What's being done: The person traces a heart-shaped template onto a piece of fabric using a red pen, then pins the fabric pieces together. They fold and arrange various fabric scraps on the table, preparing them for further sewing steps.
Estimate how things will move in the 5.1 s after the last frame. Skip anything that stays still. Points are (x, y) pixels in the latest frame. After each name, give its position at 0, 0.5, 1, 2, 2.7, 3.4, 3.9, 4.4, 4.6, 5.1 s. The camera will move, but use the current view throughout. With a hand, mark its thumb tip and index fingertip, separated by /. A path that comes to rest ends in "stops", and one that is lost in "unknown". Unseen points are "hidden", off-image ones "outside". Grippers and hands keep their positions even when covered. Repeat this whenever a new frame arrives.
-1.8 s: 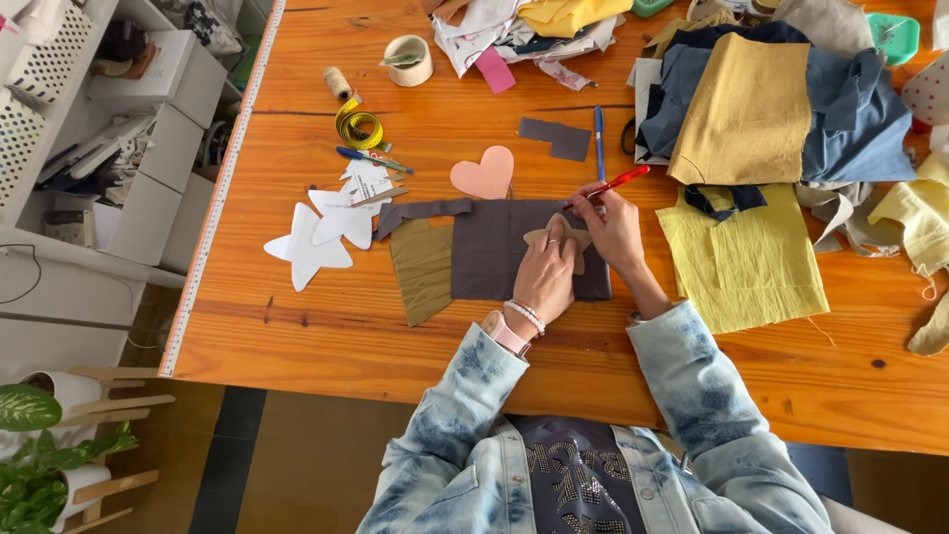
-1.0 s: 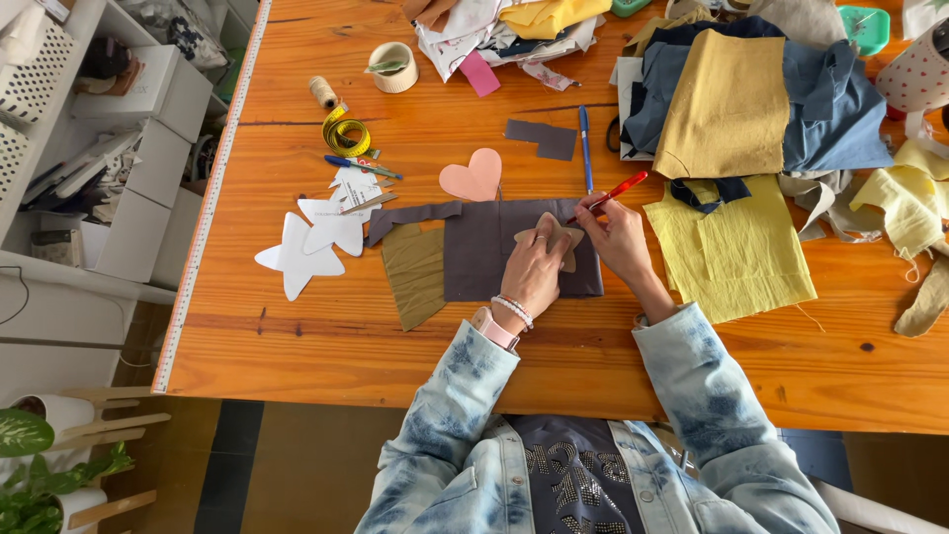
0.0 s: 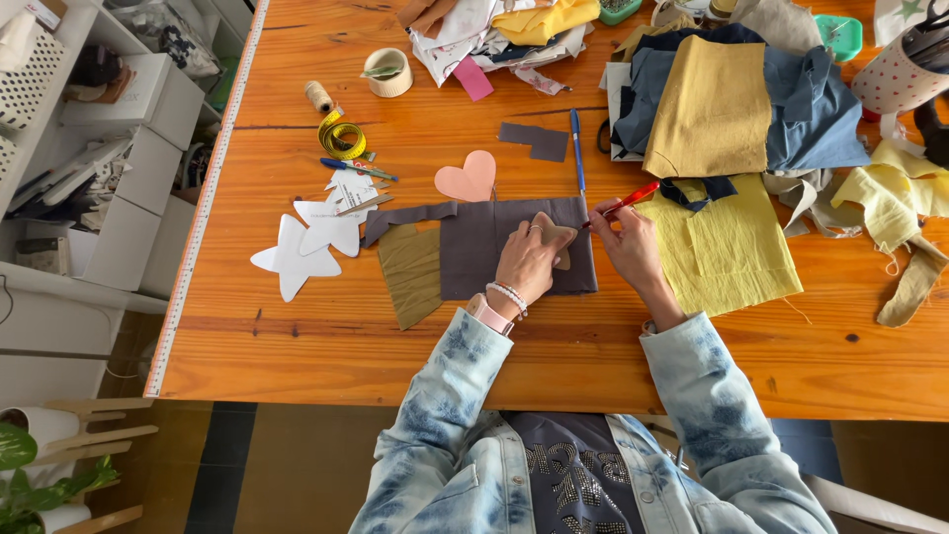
red pen: (626, 203) (609, 217) (606, 228) (586, 225) (570, 218) (562, 214) (622, 178) (542, 207) (543, 208) (560, 185)
left hand: (556, 259)/(568, 236) (559, 257)/(572, 237) (561, 257)/(561, 242) (563, 246)/(564, 237) (543, 245)/(556, 228) (537, 241)/(554, 232) (566, 246)/(563, 231) (578, 263)/(573, 254) (579, 263)/(574, 252) (581, 254)/(571, 234)
right hand: (589, 213)/(592, 211) (579, 230)/(582, 225) (574, 244)/(576, 238) (559, 244)/(569, 251) (543, 239)/(553, 243) (536, 241)/(543, 240) (584, 192)/(581, 190) (530, 237)/(532, 234) (530, 240)/(534, 235) (536, 218)/(536, 213)

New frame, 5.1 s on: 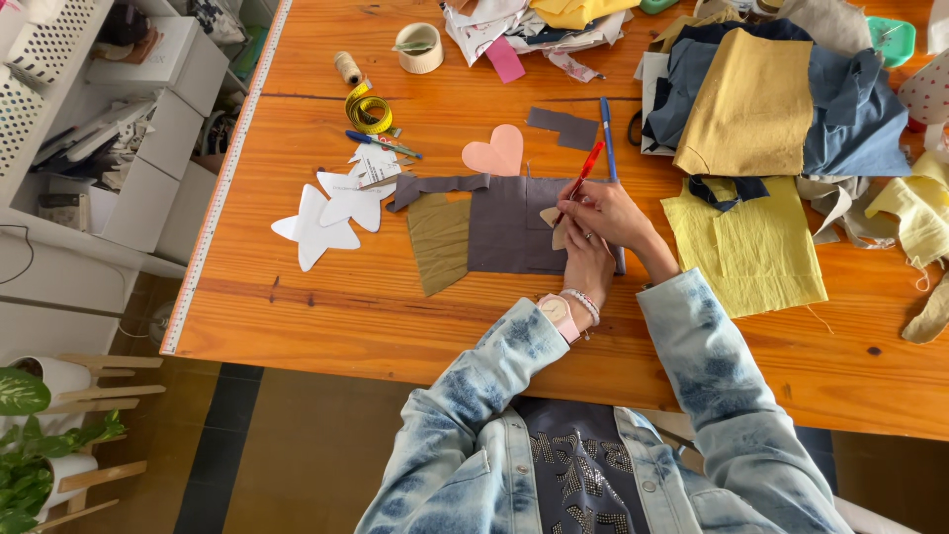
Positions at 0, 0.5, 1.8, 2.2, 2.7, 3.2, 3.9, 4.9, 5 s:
red pen: (584, 174) (569, 170) (599, 162) (615, 170) (603, 213) (592, 214) (595, 149) (602, 248) (609, 248)
tan star template: (558, 221) (555, 220) (572, 219) (572, 219) (568, 222) (566, 218) (566, 143) stops
left hand: (598, 247)/(589, 225) (594, 248)/(588, 224) (588, 240)/(585, 227) (584, 242)/(583, 227) (558, 254)/(571, 228) (558, 256)/(568, 230) (554, 246)/(547, 214) (510, 188)/(507, 160) (532, 194)/(531, 167)
right hand: (558, 205)/(558, 200) (548, 197)/(548, 195) (573, 186)/(571, 185) (578, 174)/(570, 170) (595, 221)/(600, 202) (591, 221)/(590, 205) (579, 145)/(597, 137) (613, 231)/(588, 194) (613, 226)/(588, 190)

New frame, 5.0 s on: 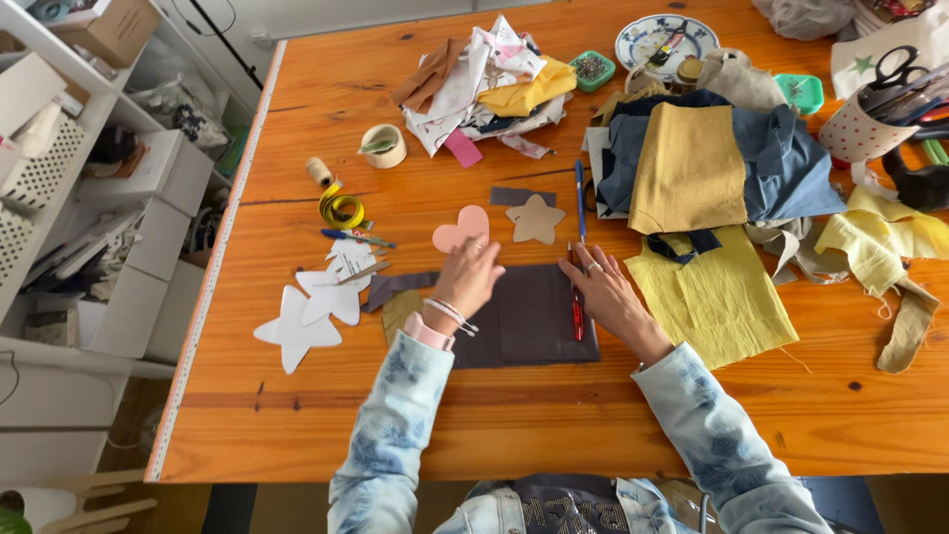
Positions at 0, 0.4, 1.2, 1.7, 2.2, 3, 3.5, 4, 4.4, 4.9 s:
large dark gray fabric piece: (522, 314) (522, 314) (522, 314) (522, 314) (522, 314) (522, 314) (522, 314) (545, 324) stops
green box of pins: (590, 70) (590, 70) (592, 63) (574, 142) (556, 215) stops
small gray fabric scrap: (520, 196) (520, 196) (520, 196) (520, 196) (509, 213) (495, 215) stops
pale pink fabric strip: (525, 145) (525, 145) (525, 145) (525, 145) (496, 164) (496, 173) stops
left hand: (505, 268)/(500, 243) (540, 298)/(538, 272) (543, 301)/(544, 263) (544, 281)/(544, 255) (550, 307)/(541, 276) (577, 351)/(565, 298) (551, 327)/(535, 292) (558, 292)/(549, 266) (561, 288)/(554, 275) (566, 293)/(555, 292)
right hand: (586, 291)/(557, 259) (562, 202)/(556, 186) (576, 85)/(583, 49) (559, 171)/(563, 141) (552, 264)/(546, 218) (596, 242)/(588, 228) (558, 214)/(562, 211) (569, 307)/(576, 308) (573, 314)/(580, 317) (559, 313)/(575, 317)

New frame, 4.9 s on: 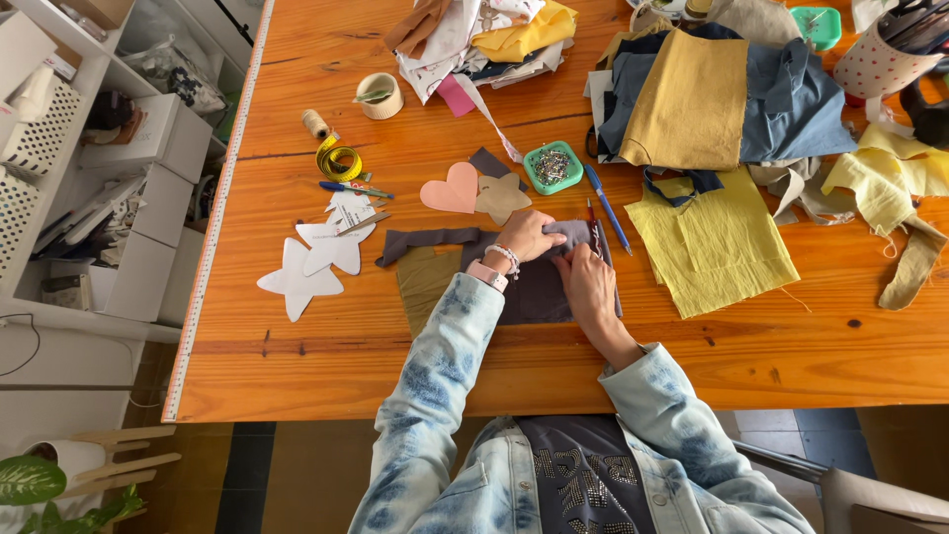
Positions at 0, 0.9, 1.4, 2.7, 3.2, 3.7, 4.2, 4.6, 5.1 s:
red pen: (595, 230) (595, 230) (612, 205) (617, 230) stops
left hand: (563, 240)/(552, 240) (544, 230)/(542, 203) (549, 261)/(547, 230) (527, 253)/(504, 246) (545, 248)/(529, 233) (541, 249)/(534, 238) (557, 255)/(544, 235) (511, 258)/(474, 236) (499, 292)/(479, 262)
right hand: (554, 259)/(570, 263) (576, 249)/(591, 244) (615, 226)/(622, 219) (569, 256)/(571, 258) (563, 260)/(568, 262) (565, 264)/(567, 261) (565, 262)/(566, 259) (578, 268)/(578, 255) (570, 245)/(558, 237)

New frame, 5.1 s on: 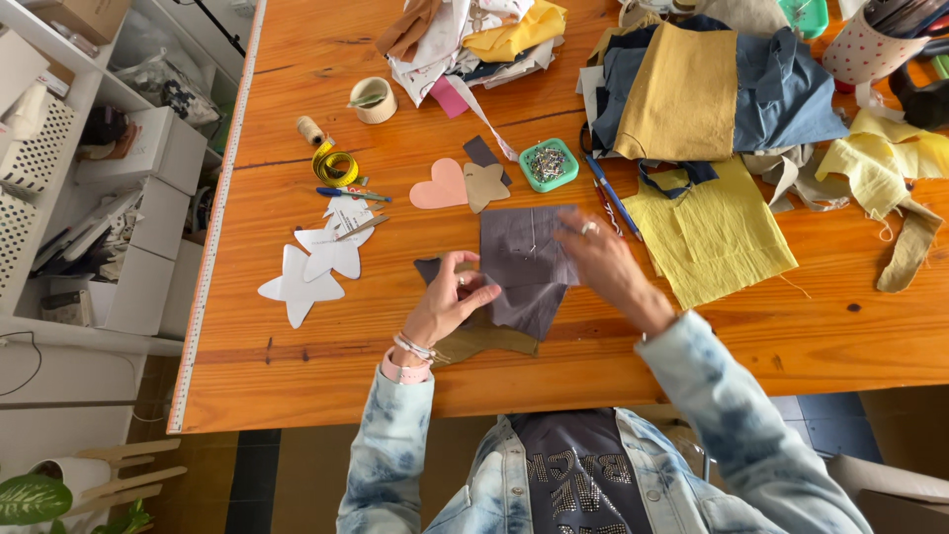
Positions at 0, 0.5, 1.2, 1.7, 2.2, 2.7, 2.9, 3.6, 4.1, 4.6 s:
large dark gray fabric piece: (526, 267) (528, 266) (549, 281) (537, 277) (527, 268) (530, 269) (530, 270) (530, 271) (530, 275) (534, 279)
left hand: (499, 292)/(478, 263) (489, 271)/(476, 240) (543, 276)/(560, 244) (544, 233)/(551, 207) (549, 233)/(551, 213) (568, 224)/(555, 227) (568, 224)/(555, 228) (562, 219)/(566, 205) (532, 229)/(542, 199) (532, 231)/(530, 210)
right hand: (568, 242)/(556, 234) (555, 358)/(557, 330) (546, 170)/(553, 155) (541, 143)/(548, 141) (557, 249)/(559, 250) (558, 253)/(561, 256) (551, 256)/(555, 259) (545, 250)/(562, 253) (558, 257)/(566, 257) (560, 257)/(571, 255)

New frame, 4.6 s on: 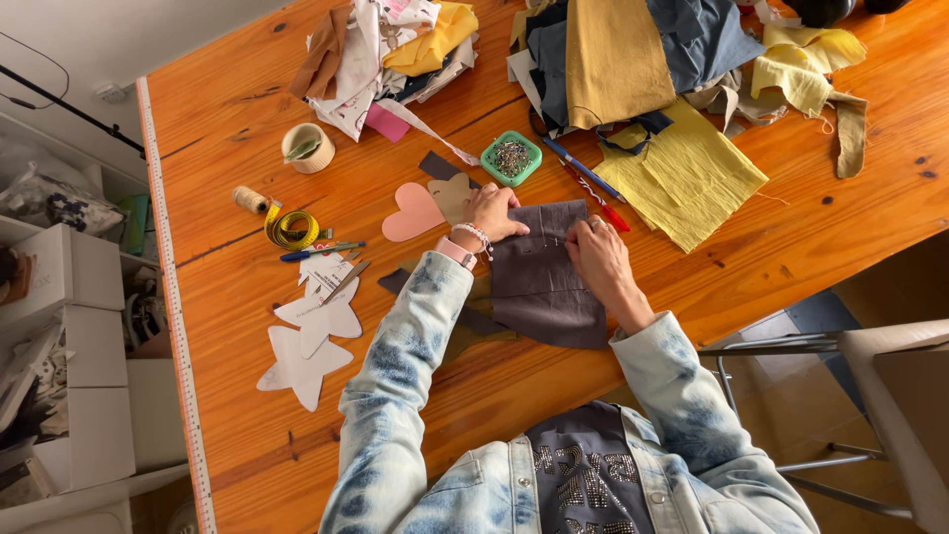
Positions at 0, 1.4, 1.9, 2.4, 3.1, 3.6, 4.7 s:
large dark gray fabric piece: (546, 276) (537, 270) (546, 274) (535, 265) (533, 273) (524, 272) (537, 265)
olive fabric piece: (472, 319) (472, 319) (472, 319) (408, 318) (392, 328) stops
left hand: (525, 230)/(515, 210) (532, 214)/(530, 206) (553, 291)/(540, 228) (464, 331)/(430, 278) (499, 304)/(482, 252) (399, 301)/(380, 289) (481, 272)/(466, 258)
right hand: (566, 247)/(576, 241) (539, 235)/(548, 238) (560, 254)/(553, 216) (557, 261)/(580, 232) (551, 277)/(568, 243) (556, 274)/(573, 245) (589, 244)/(598, 223)

